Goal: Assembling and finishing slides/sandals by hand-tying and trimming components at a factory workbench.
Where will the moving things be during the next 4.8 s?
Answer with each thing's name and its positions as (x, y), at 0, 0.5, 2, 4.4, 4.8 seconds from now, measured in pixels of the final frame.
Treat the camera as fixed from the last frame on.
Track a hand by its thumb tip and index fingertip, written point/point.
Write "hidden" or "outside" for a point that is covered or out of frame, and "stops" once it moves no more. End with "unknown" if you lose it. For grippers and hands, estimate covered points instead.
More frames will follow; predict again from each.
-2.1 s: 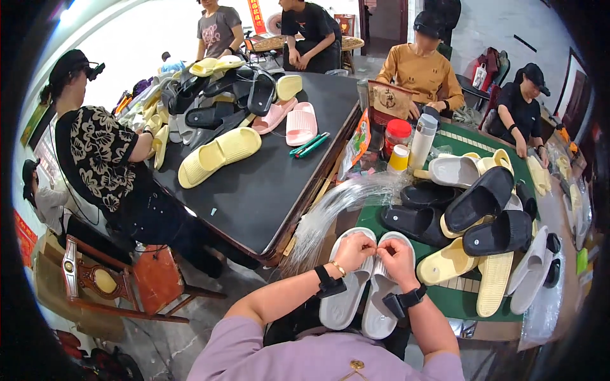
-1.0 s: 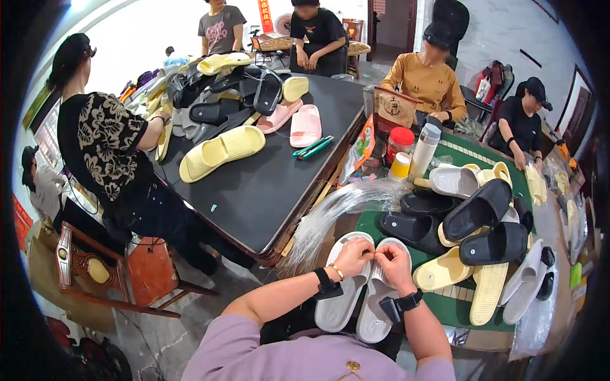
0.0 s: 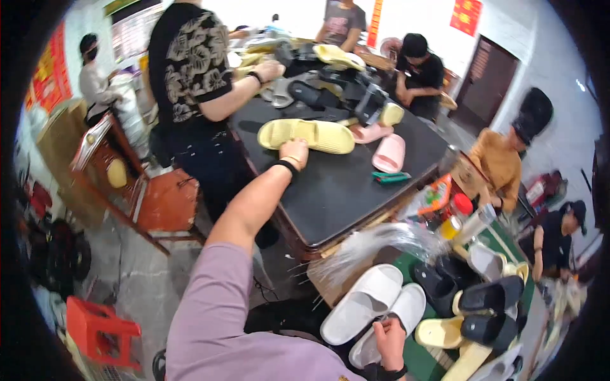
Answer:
pair of light gray slides: (376, 312) (378, 311) (502, 307) stops
pale yellow slide: (286, 134) (305, 155) (413, 304) (374, 304) (374, 304)
pale yellow slide: (331, 137) (358, 150) (473, 287) (404, 316) (401, 315)
left hand: (301, 148)/(301, 145) (315, 163)/(315, 162) (375, 332)/(384, 308) (328, 280)/(357, 241) (358, 255)/(352, 251)
right hand: (377, 324)/(382, 327) (387, 314)/(390, 322) (451, 305)/(455, 297) (397, 325)/(416, 313) (397, 323)/(416, 312)

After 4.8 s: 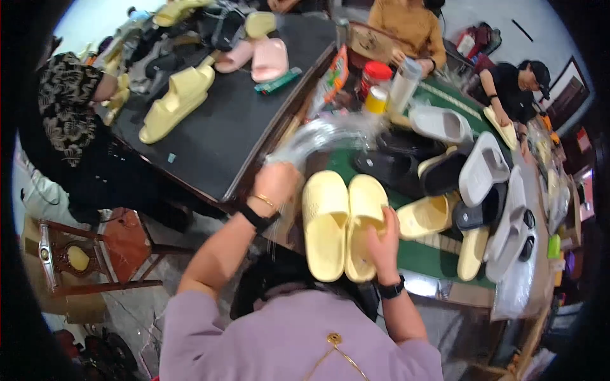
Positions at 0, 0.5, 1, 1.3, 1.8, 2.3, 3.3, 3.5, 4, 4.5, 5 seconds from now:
thin clear plastic tie: hidden hidden hidden hidden (322, 186) (328, 196) (376, 226) (363, 252) (342, 297) (344, 233) (339, 198)
left hand: (291, 178)/(283, 177) (294, 175)/(290, 178) (292, 172)/(291, 173) (295, 167)/(290, 170) (330, 193)/(327, 193) (324, 176)/(328, 167) (325, 244)/(330, 231) (326, 260)/(327, 256) (328, 300)/(324, 297) (332, 239)/(330, 234) (305, 181)/(299, 178)
right hand: (372, 228)/(385, 208) (376, 229)/(385, 213) (379, 228)/(385, 212) (371, 218)/(375, 202) (327, 196)/(325, 177) (333, 212)/(328, 209) (364, 257)/(352, 262) (359, 268)/(350, 273) (356, 289)/(350, 296) (356, 236)/(351, 241) (380, 220)/(376, 216)

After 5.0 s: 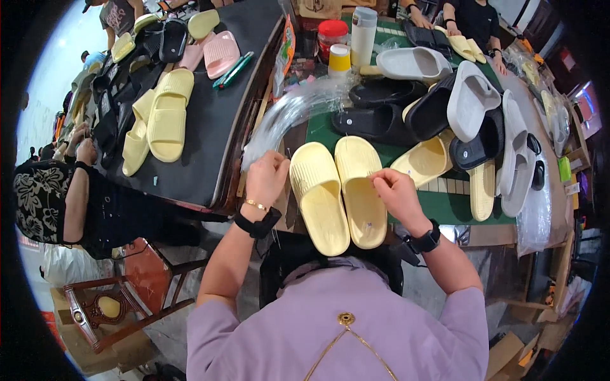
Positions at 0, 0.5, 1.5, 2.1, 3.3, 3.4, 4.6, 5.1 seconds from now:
pale yellow slide: (360, 190) (360, 190) (370, 208) (367, 203) (365, 206) (365, 204) (354, 200) (358, 180)
pale yellow slide: (174, 90) (174, 90) (174, 90) (174, 90) (174, 90) (174, 90) (158, 98) (180, 90)
thin clear plastic tie: (329, 170) (323, 153) (327, 150) (325, 147) (330, 155) (332, 155) hidden hidden
left hand: (290, 162)/(283, 161) (300, 160)/(293, 161) (319, 154)/(319, 153) (322, 154)/(320, 152) (326, 157)/(323, 155) (327, 157)/(324, 155) (187, 128)/(164, 124) (167, 138)/(166, 134)
right hand: (376, 181)/(371, 178) (348, 150)/(355, 150) (334, 152)/(334, 152) (331, 150)/(331, 150) (335, 156)/(337, 156) (337, 156)/(338, 156) (356, 189)/(364, 191) (332, 185)/(345, 190)

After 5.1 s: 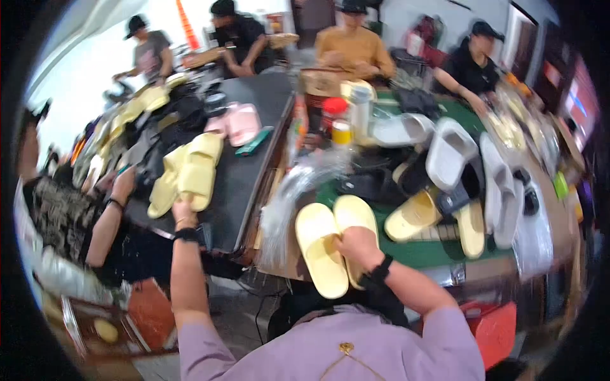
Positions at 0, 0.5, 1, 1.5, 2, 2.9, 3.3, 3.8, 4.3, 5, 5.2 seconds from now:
pale yellow slide: (320, 248) (445, 142) (454, 153) stops
pale yellow slide: (356, 231) (473, 128) (487, 155) (483, 162) stops
pale yellow slide: (195, 181) (229, 179) (283, 200) (309, 234) (311, 228) (317, 236) (356, 191) (367, 243) stops
pale yellow slide: (205, 150) (260, 131) (331, 163) (371, 215) (353, 224) (349, 257) (315, 228) (329, 246) stops
left hand: (189, 190)/(188, 187) (218, 205)/(222, 192) (259, 214)/(267, 203) (285, 235)/(292, 227) (296, 253)/(297, 239) (285, 255)/(283, 243) (296, 256)/(288, 231) (319, 249)/(310, 231) (291, 214)/(281, 211) (287, 210)/(284, 214) (285, 211)/(282, 215)
right hand: (335, 239)/(346, 244) (473, 134)/(479, 140) (454, 148)/(461, 154) (397, 200)/(390, 190) (380, 248)/(382, 238) (335, 250)/(328, 242) (340, 241)/(333, 207) (350, 258)/(356, 241) (352, 263)/(347, 250) (348, 266)/(341, 259) (347, 267)/(340, 260)

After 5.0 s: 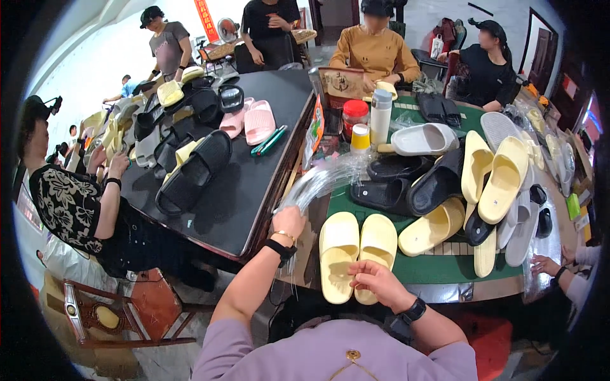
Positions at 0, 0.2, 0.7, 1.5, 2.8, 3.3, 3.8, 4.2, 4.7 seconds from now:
thin clear plastic tie: hidden hidden (310, 222) (323, 218) (351, 256) (345, 285) (347, 309) (351, 297) (351, 285)
left hand: (299, 214)/(295, 217) (297, 214)/(294, 217) (291, 204)/(289, 205) (318, 216)/(321, 201) (343, 261)/(346, 253) (325, 278)/(321, 289) (331, 297)/(320, 306) (332, 284)/(322, 294) (332, 276)/(322, 288)
right hand: (357, 277)/(350, 269) (355, 278)/(349, 270) (338, 242)/(332, 238) (329, 218)/(328, 218) (355, 261)/(356, 260) (366, 294)/(366, 293) (370, 313)/(373, 311) (374, 305)/(377, 305) (373, 296)/(378, 299)

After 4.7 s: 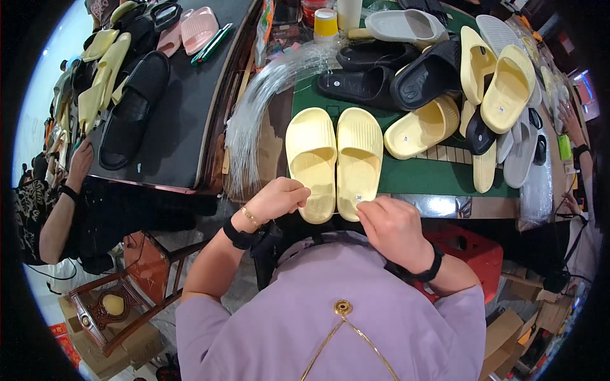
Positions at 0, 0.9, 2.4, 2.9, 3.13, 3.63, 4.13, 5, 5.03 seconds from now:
pale yellow slide: (358, 163) (358, 163) (358, 173) (353, 166) (351, 174) stops
pale yellow slide: (312, 164) (312, 164) (315, 171) (314, 169) (315, 177) stops
thin clear plastic tie: (334, 201) (330, 127) (324, 112) (323, 110) (327, 117) stops
left hand: (309, 190)/(300, 206) (287, 116)/(279, 121) (314, 120)/(313, 116) (316, 118)/(313, 115) (319, 122)/(317, 119) (321, 120)/(319, 118) stops
right hand: (363, 215)/(369, 218) (375, 145)/(372, 139) (337, 105)/(335, 107) (334, 106)/(333, 108) (335, 115)/(334, 116) stops

